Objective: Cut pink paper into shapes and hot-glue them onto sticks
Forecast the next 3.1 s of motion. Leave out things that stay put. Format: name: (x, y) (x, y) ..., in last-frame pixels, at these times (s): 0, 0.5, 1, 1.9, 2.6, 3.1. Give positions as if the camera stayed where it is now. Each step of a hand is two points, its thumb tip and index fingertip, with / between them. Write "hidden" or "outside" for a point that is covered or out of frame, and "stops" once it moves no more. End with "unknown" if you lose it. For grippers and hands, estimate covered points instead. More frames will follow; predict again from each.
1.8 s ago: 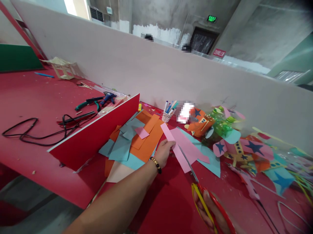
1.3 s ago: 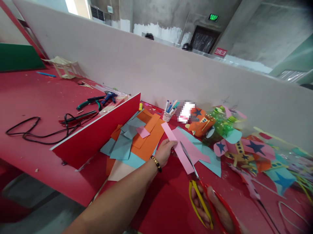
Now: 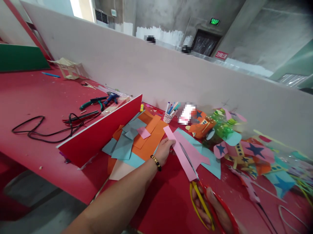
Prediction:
right hand: (197, 192)/(190, 186) (194, 190)/(186, 186) (191, 189)/(185, 184) (199, 184)/(189, 194) (201, 183)/(192, 193) unknown

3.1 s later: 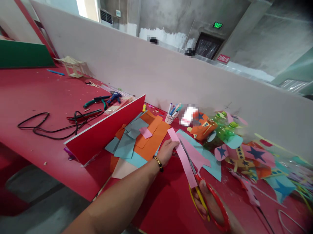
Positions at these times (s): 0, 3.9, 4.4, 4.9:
left hand: (180, 142)/(179, 147) (177, 137)/(173, 144) (176, 137)/(172, 144) (171, 134)/(169, 140)

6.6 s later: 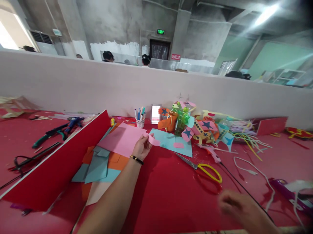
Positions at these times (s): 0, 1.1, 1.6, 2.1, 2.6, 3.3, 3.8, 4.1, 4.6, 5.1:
pink paper strip: (152, 140) (160, 145) (161, 147) (167, 150) (166, 152) (166, 159) (166, 161) (166, 163) (167, 155) (167, 155)
left hand: (148, 136)/(148, 134) (146, 138)/(143, 136) (162, 150)/(161, 156) (167, 150)/(168, 156) (167, 151)/(165, 155) (165, 148)/(163, 156) (168, 152)/(164, 156) stops
right hand: (211, 194)/(208, 194) (176, 142)/(175, 143) (171, 145)/(170, 142) (171, 145)/(171, 148) (168, 149)/(169, 147) (168, 149)/(165, 148) (170, 149)/(166, 146) (167, 150)/(166, 151) (172, 145)/(172, 149) (172, 146)/(172, 148)

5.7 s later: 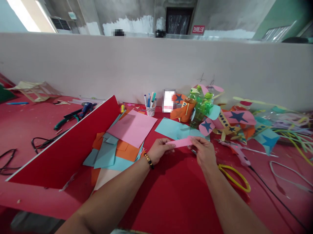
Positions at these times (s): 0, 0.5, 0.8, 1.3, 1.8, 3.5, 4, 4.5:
red and yellow scissors: (221, 168) (221, 168) (221, 168) (221, 168) (221, 168) (214, 184) (196, 180) (195, 182)
pink paper strip: (179, 143) (179, 142) (179, 142) (179, 142) (178, 142) (167, 141) stops
left hand: (176, 145)/(172, 147) (175, 142)/(172, 145) (175, 143)/(171, 146) (175, 143)/(173, 146) (175, 143)/(172, 147) (168, 137)/(168, 140) (168, 139)/(169, 141) (168, 139)/(169, 142)
right hand: (191, 138)/(190, 139) (190, 138)/(190, 139) (190, 138)/(190, 140) (190, 138)/(191, 141) (190, 138)/(190, 138) (224, 192)/(216, 184) (215, 190)/(192, 191) (216, 191)/(190, 194)

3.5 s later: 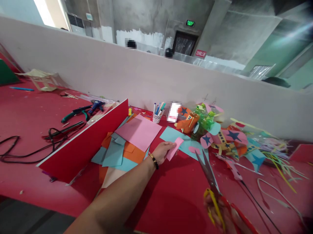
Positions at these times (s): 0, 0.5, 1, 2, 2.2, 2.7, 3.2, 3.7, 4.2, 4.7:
red and yellow scissors: (215, 192) (203, 185) (203, 186) (202, 178) (203, 177) (207, 175) (196, 172) stops
pink paper strip: (175, 148) (177, 150) (177, 150) (181, 155) (180, 154) (179, 154) (176, 148) (182, 150) (168, 142) (166, 140)
short pink paper strip: hidden hidden hidden hidden hidden hidden hidden (192, 150) (194, 148) (202, 146)
left hand: (176, 144)/(175, 147) (178, 147)/(177, 149) (178, 147)/(177, 149) (182, 152)/(181, 156) (181, 152)/(181, 156) (181, 151)/(179, 155) (178, 145)/(173, 149) (181, 149)/(175, 153) (169, 139)/(167, 137) (166, 140)/(161, 132)
right hand: (223, 200)/(216, 192) (219, 195)/(198, 196) (220, 196)/(197, 197) (217, 183)/(197, 194) (218, 183)/(200, 195) (216, 180)/(206, 197) (202, 181)/(203, 175) (194, 149)/(193, 153) (199, 150)/(200, 150) (207, 149)/(208, 150)

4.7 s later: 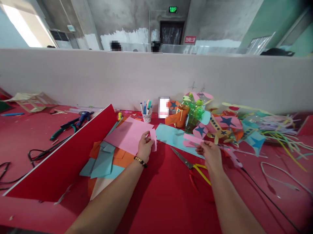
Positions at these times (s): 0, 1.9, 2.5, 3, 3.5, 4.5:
large pink paper sheet: hidden (131, 134) (146, 156) (148, 156) (149, 155) (154, 156)
pink paper strip: (154, 140) hidden hidden hidden (106, 148) (106, 148)
short pink paper strip: (193, 140) (187, 144) stops
left hand: (155, 140)/(150, 132) (136, 152)/(133, 147) (124, 151)/(129, 146) unknown
right hand: (200, 142)/(201, 142) (182, 152)/(182, 153) (174, 162)/(174, 143) (168, 176)/(167, 148) (174, 159)/(179, 139) (179, 165)/(179, 159)

